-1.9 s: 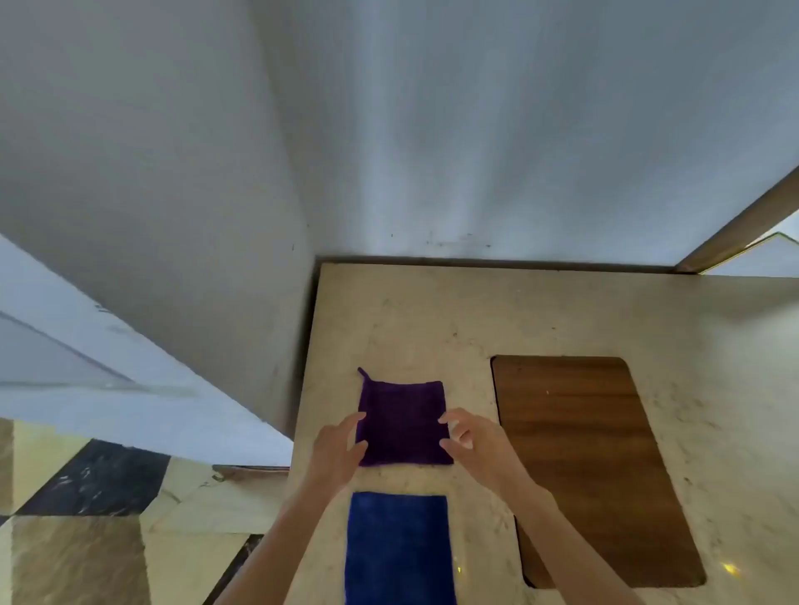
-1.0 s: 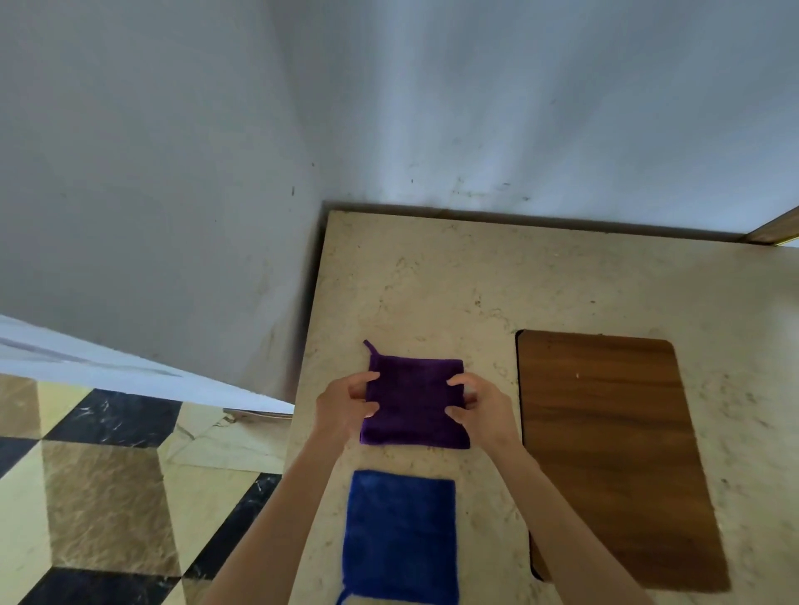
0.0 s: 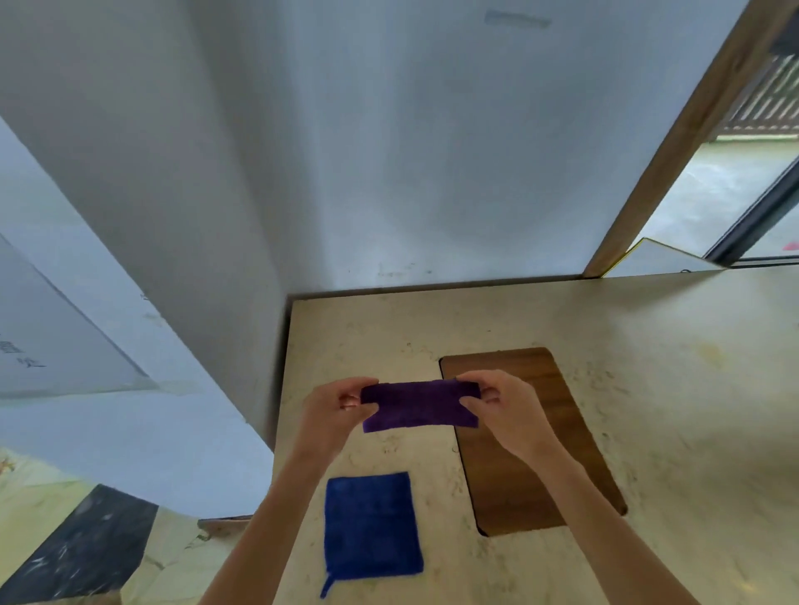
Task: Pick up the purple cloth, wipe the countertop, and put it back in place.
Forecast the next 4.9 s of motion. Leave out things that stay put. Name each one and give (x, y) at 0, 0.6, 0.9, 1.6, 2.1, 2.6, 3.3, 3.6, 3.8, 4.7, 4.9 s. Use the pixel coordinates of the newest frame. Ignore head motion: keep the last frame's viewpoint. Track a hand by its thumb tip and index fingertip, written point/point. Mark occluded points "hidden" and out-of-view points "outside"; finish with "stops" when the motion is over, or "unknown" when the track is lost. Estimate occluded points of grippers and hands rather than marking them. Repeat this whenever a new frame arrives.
purple cloth: (421, 404) outside outside outside outside outside (745, 354) (694, 318) (702, 331) (685, 323) (676, 302)
left hand: (371, 411)/(377, 383) outside outside outside (790, 450)/(770, 424) (722, 405)/(686, 389) (680, 400)/(657, 377) stops
right hand: (463, 400)/(457, 377) outside outside outside outside outside/(776, 426) (728, 357)/(715, 335) (676, 321)/(664, 303) (685, 337)/(670, 317) (669, 325)/(654, 307) (662, 305)/(648, 290)

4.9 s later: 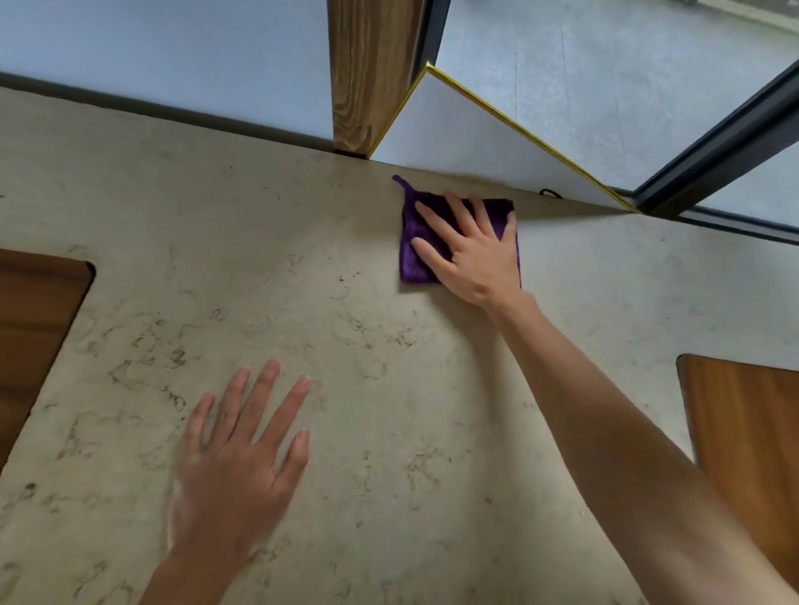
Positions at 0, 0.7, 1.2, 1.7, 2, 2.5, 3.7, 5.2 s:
purple cloth: (459, 241) outside (462, 316) (447, 485) (446, 506) (446, 506) hidden hidden
left hand: (296, 435)/(292, 380) (293, 438)/(292, 381) (294, 435)/(294, 377) (297, 433)/(295, 374) (353, 456)/(360, 403) (404, 520)/(397, 459) unknown
right hand: (420, 238)/(423, 202) outside/(448, 583) (419, 311)/(428, 265) (393, 500)/(404, 438) (470, 497)/(478, 453) (500, 543)/(504, 482) unknown

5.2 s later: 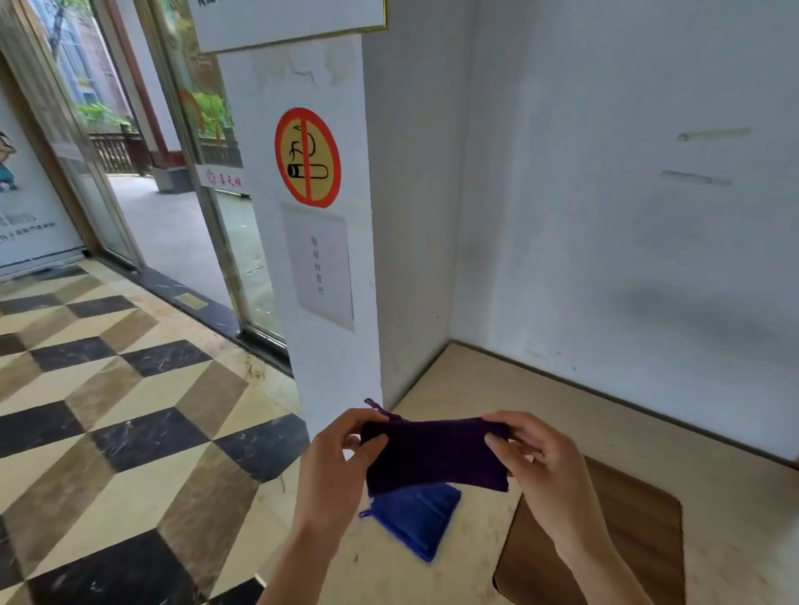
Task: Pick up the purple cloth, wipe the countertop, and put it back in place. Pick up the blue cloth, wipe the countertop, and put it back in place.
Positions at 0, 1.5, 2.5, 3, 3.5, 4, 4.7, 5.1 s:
purple cloth: (436, 453) (466, 396) (451, 432) (454, 427) stops
blue cloth: (415, 518) (415, 518) (415, 518) (415, 518) (415, 518) (417, 519) (418, 504) (458, 468)
left hand: (378, 440)/(392, 420) (448, 377)/(458, 368) (427, 416)/(428, 415) (407, 438)/(417, 431) (393, 491)/(404, 476) (396, 480)/(401, 479) (395, 470)/(403, 466) (429, 430)/(439, 422)
right hand: (489, 440)/(483, 424) (490, 392)/(493, 382) (470, 439)/(479, 423) (459, 464)/(461, 452) (425, 527)/(435, 503) (439, 511)/(440, 500) (439, 502)/(441, 495) (471, 466)/(483, 457)

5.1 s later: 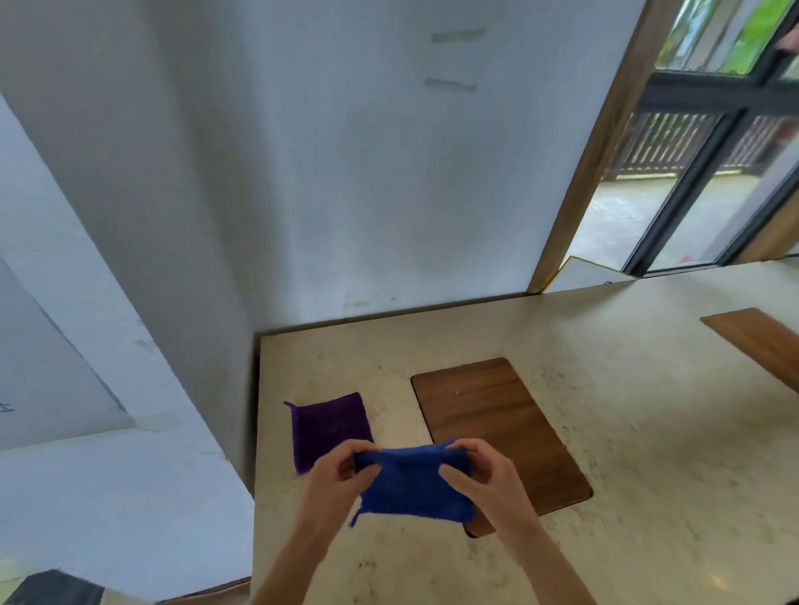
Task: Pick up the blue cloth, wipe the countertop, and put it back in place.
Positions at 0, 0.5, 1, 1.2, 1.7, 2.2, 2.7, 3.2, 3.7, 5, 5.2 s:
blue cloth: (413, 482) (702, 482) outside outside outside outside outside (717, 384) (721, 399) (569, 309) (570, 311)
left hand: (372, 475)/(382, 459) (715, 454)/(757, 452) outside outside outside outside outside/(793, 298) (712, 396)/(677, 381) (670, 395)/(642, 377) (608, 391)/(587, 377) (608, 391)/(587, 377)
right hand: (440, 474)/(444, 455) outside outside outside outside outside outside (741, 384)/(717, 363) (732, 393)/(709, 376) (557, 310)/(541, 304) (559, 312)/(543, 305)

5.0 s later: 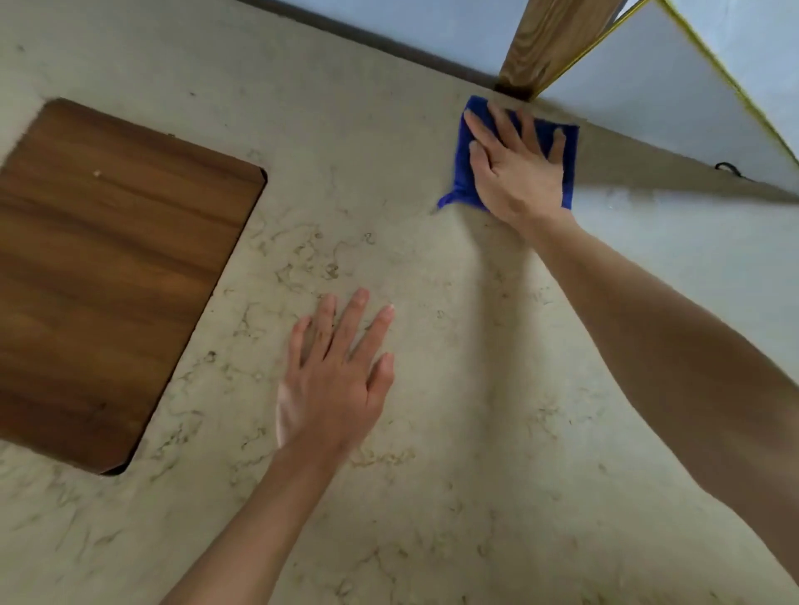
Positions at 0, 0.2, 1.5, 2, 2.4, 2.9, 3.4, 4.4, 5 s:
blue cloth: (516, 158) (512, 163) (653, 196) (602, 454) (601, 552) (735, 230) (671, 338) (583, 199) (525, 506)
right hand: (481, 144)/(475, 116) (478, 149)/(473, 118) (621, 175)/(612, 143) (552, 433)/(552, 385) (542, 535)/(538, 477) (700, 208)/(693, 176) (622, 321)/(616, 277) (543, 180)/(542, 150) (469, 485)/(476, 433)

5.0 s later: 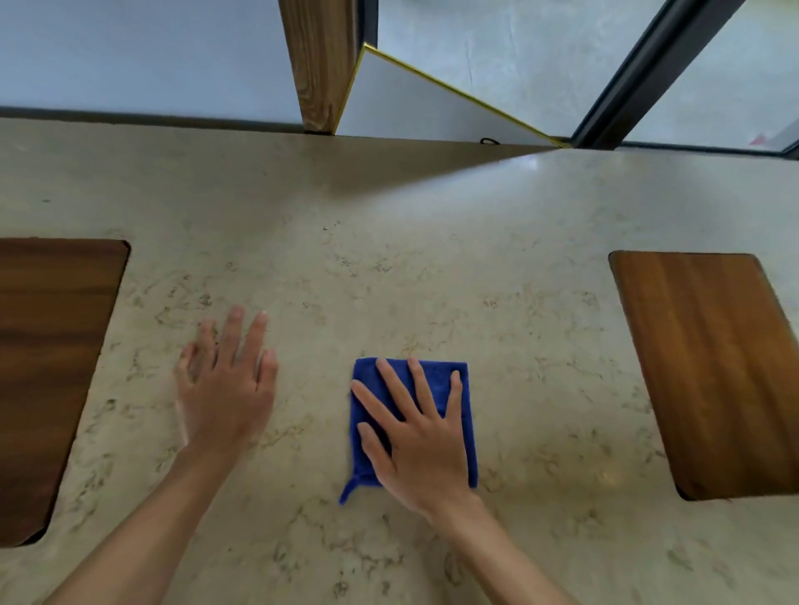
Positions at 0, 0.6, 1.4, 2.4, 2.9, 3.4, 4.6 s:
left hand: (264, 355)/(255, 315) (380, 434)/(376, 396) (375, 406)/(383, 401) unknown
right hand: (364, 424)/(359, 383) (447, 436)/(447, 394) (466, 400)/(461, 388) unknown

